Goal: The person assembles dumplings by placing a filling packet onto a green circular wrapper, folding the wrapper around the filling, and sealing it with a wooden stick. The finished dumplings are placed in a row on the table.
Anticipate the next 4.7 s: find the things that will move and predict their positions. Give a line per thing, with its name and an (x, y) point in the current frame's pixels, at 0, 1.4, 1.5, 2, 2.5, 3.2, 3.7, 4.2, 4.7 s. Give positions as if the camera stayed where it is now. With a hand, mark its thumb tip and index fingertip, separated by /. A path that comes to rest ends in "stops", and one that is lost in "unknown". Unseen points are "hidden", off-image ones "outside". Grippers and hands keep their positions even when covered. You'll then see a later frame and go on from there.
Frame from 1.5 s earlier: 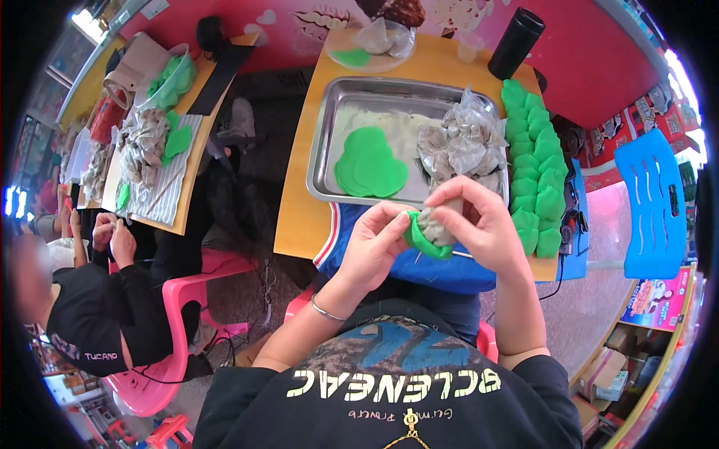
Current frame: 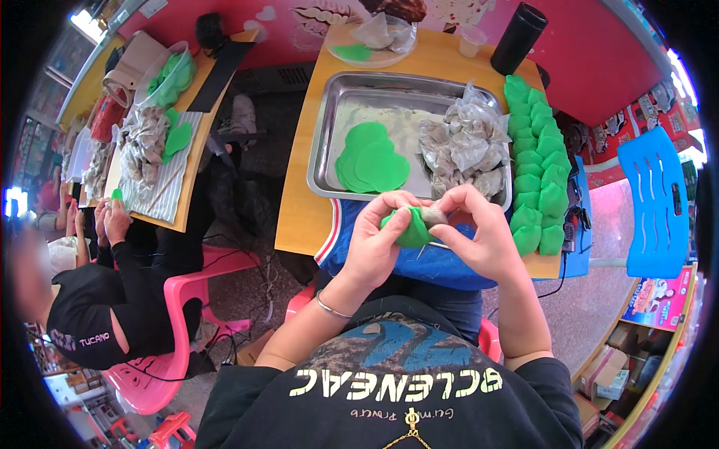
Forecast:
green rubbery wrapper: (409, 228) (402, 213) (406, 208) (406, 209) (407, 215) (404, 216) (402, 217) (408, 210) (409, 211)
left hand: (408, 211)/(409, 214) (403, 207)/(408, 184) (402, 206)/(410, 183) (410, 215)/(415, 184) (422, 221)/(434, 192) (408, 214)/(417, 201) (409, 209)/(415, 201) (404, 210)/(407, 190) (410, 207)/(418, 185)
right hand: (436, 226)/(438, 214) (409, 238)/(418, 223) (411, 233)/(420, 218) (420, 232)/(422, 215) (419, 234)/(412, 217) (417, 235)/(430, 223) (415, 236)/(417, 215) (424, 221)/(432, 209) (423, 226)/(430, 217)

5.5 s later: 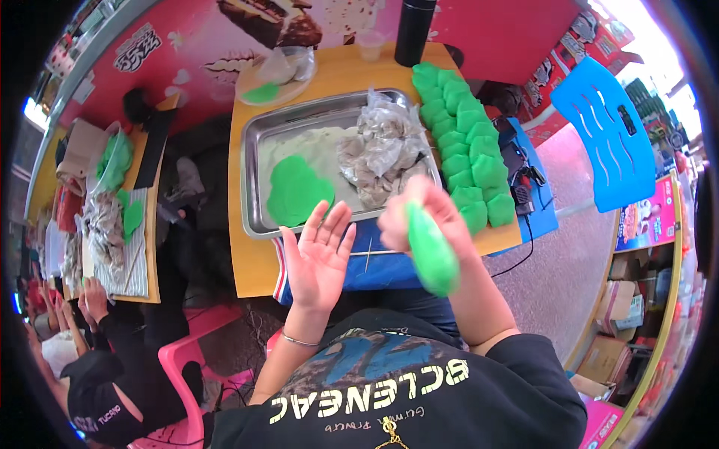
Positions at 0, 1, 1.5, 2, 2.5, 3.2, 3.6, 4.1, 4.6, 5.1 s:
green rubbery wrapper: (433, 253) (494, 188) (494, 187) (495, 125) (477, 90) (459, 87) (421, 91) stops
green rubbery wrapper: hidden hidden hidden hidden hidden hidden hidden (311, 195) (311, 195) (297, 201)
left hand: (277, 226)/(327, 203) (371, 250)/(383, 245) (369, 249)/(381, 246) (360, 248)/(372, 243) (337, 227)/(349, 222) (332, 214)/(345, 211) unknown
right hand: (400, 219)/(399, 223) (501, 183)/(506, 179) (504, 179)/(508, 176) (511, 114)/(513, 115) (485, 78)/(488, 78) (469, 77)/(473, 75) (429, 81)/(429, 77) (422, 87)/(425, 78) (420, 143)/(423, 127) (317, 198)/(311, 188)

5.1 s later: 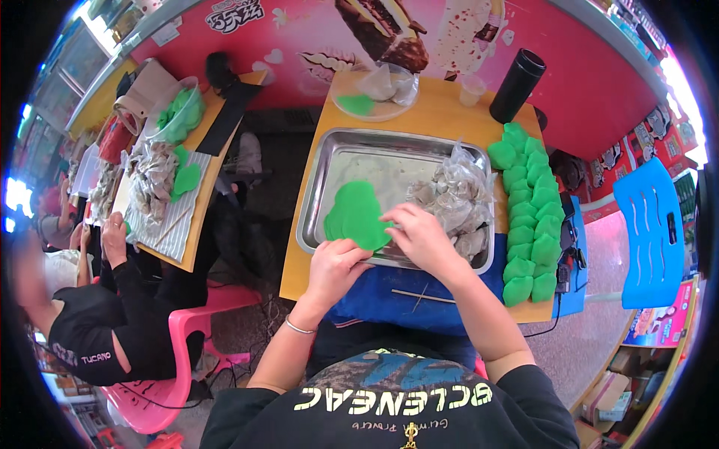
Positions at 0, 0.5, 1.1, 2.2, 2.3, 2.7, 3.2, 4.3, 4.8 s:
green rubbery wrapper: (368, 227) (364, 219) (402, 246) (392, 241) (384, 227) (391, 233) (397, 238) (401, 254) (397, 266)
left hand: (368, 266)/(367, 257) (355, 243)/(354, 236) (406, 266)/(398, 246) (405, 259)/(403, 237) (390, 244)/(388, 231) (387, 240)/(386, 233) (397, 253)/(393, 249) (392, 254)/(391, 262) (401, 268)/(396, 270)
right hand: (391, 232)/(388, 220) (387, 227)/(393, 218) (409, 268)/(422, 263) (410, 244)/(414, 233) (405, 249)/(409, 238) (393, 257)/(403, 243) (410, 243)/(406, 233) (412, 252)/(410, 240) (413, 262)/(412, 254)

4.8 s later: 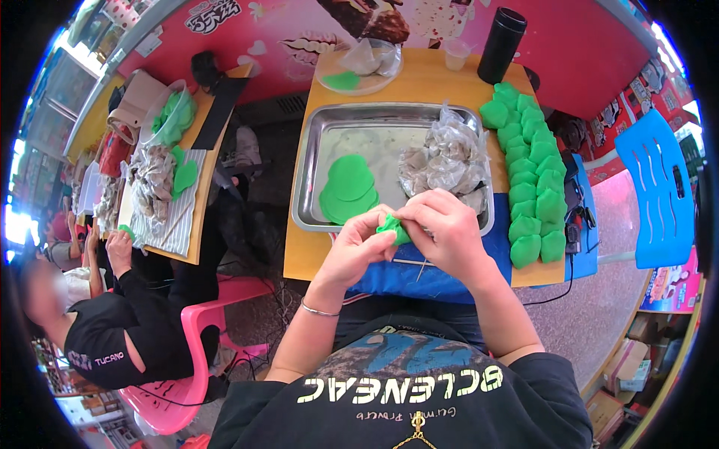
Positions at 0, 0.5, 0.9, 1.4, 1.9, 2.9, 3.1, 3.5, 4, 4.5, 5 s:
green rubbery wrapper: (393, 229) (396, 249) (395, 239) (392, 224) (401, 230) (401, 240) (404, 222) (395, 229) (399, 239) (369, 244) (364, 252)
left hand: (397, 230)/(392, 233) (388, 246)/(398, 244) (361, 231)/(389, 229) (385, 220)/(398, 220) (388, 231)/(398, 229) (399, 251)/(398, 243) (395, 224)/(391, 212) (378, 210)/(380, 209) (386, 218)/(386, 217) (358, 221)/(366, 220) (356, 230)/(358, 227)
right hand: (408, 222)/(406, 215) (399, 227)/(402, 225) (414, 235)/(415, 225) (408, 220)/(409, 209) (410, 204)/(410, 211) (413, 233)/(410, 220) (419, 223)/(416, 200) (393, 248)/(402, 233) (428, 214)/(434, 212) (455, 267)/(449, 258) (457, 264)/(454, 255)

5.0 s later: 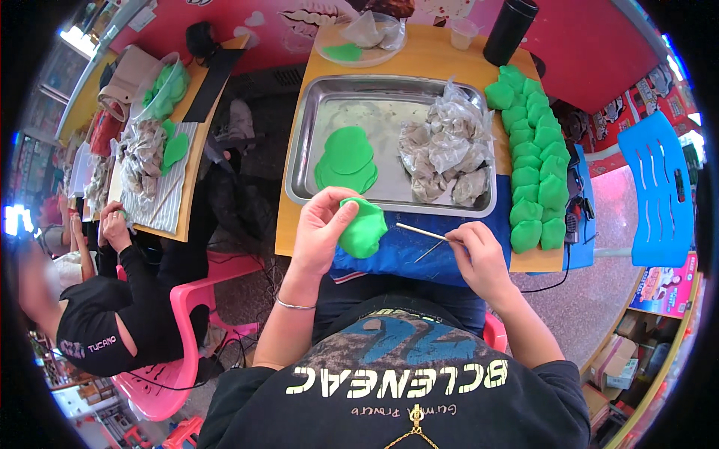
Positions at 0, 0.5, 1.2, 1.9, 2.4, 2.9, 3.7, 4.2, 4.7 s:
green rubbery wrapper: (362, 228) (387, 227) (378, 220) (416, 224) (423, 219) (421, 216) (405, 224) (403, 233) (397, 226)
wooden stick: (430, 235) (431, 236) (412, 240) hidden hidden (441, 235) (433, 237) hidden hidden
left hand: (354, 204)/(356, 201) (381, 212)/(383, 205) (360, 204)/(388, 188) (388, 224)/(390, 215) (401, 226)/(404, 207) (394, 216)/(404, 208) (388, 216)/(394, 202) (383, 220)/(385, 203) (374, 210)/(374, 210)
right hand: (457, 245)/(455, 235) (439, 241)/(438, 230) (417, 246)/(411, 240) (420, 244)/(416, 239) (429, 238)/(425, 237) (436, 236)/(428, 225) (429, 243)/(418, 218) (428, 241)/(417, 218) (427, 239)/(418, 232)

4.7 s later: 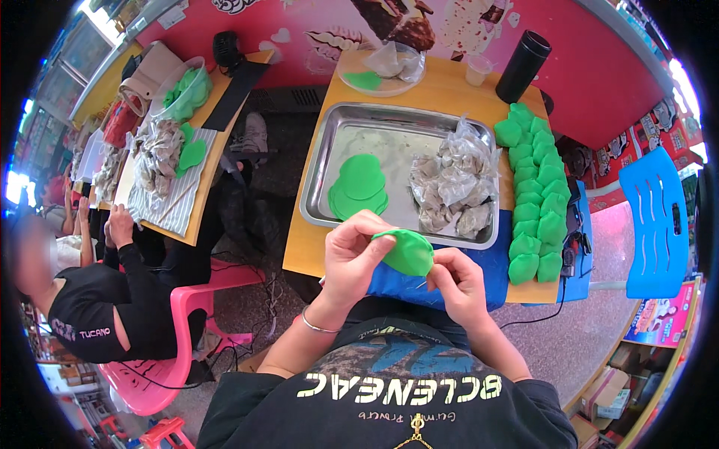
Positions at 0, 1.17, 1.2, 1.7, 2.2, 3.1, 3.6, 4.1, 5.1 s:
green rubbery wrapper: (407, 253) (368, 268) (367, 270) (417, 279) (411, 286) (400, 297) (374, 305) (371, 300) (395, 310)
clear packet of beige filling: hidden (466, 189) (465, 189) (449, 232) (443, 227) (432, 256) (414, 284) (405, 275) (406, 260)
left hand: (387, 236)/(387, 236) (378, 224)/(378, 221) (381, 225)/(380, 221) (439, 235)/(441, 229) (427, 238)/(424, 233) (418, 244)/(421, 255) (409, 255)/(411, 267) (405, 248)/(410, 253) (390, 250)/(405, 247)
right hand: (432, 266)/(423, 259) (471, 184)/(467, 171) (472, 179)/(468, 166) (451, 213)/(451, 192) (459, 233)/(459, 218) (449, 236)/(448, 234) (437, 275)/(438, 275) (426, 272)/(426, 267) (424, 271)/(435, 268)

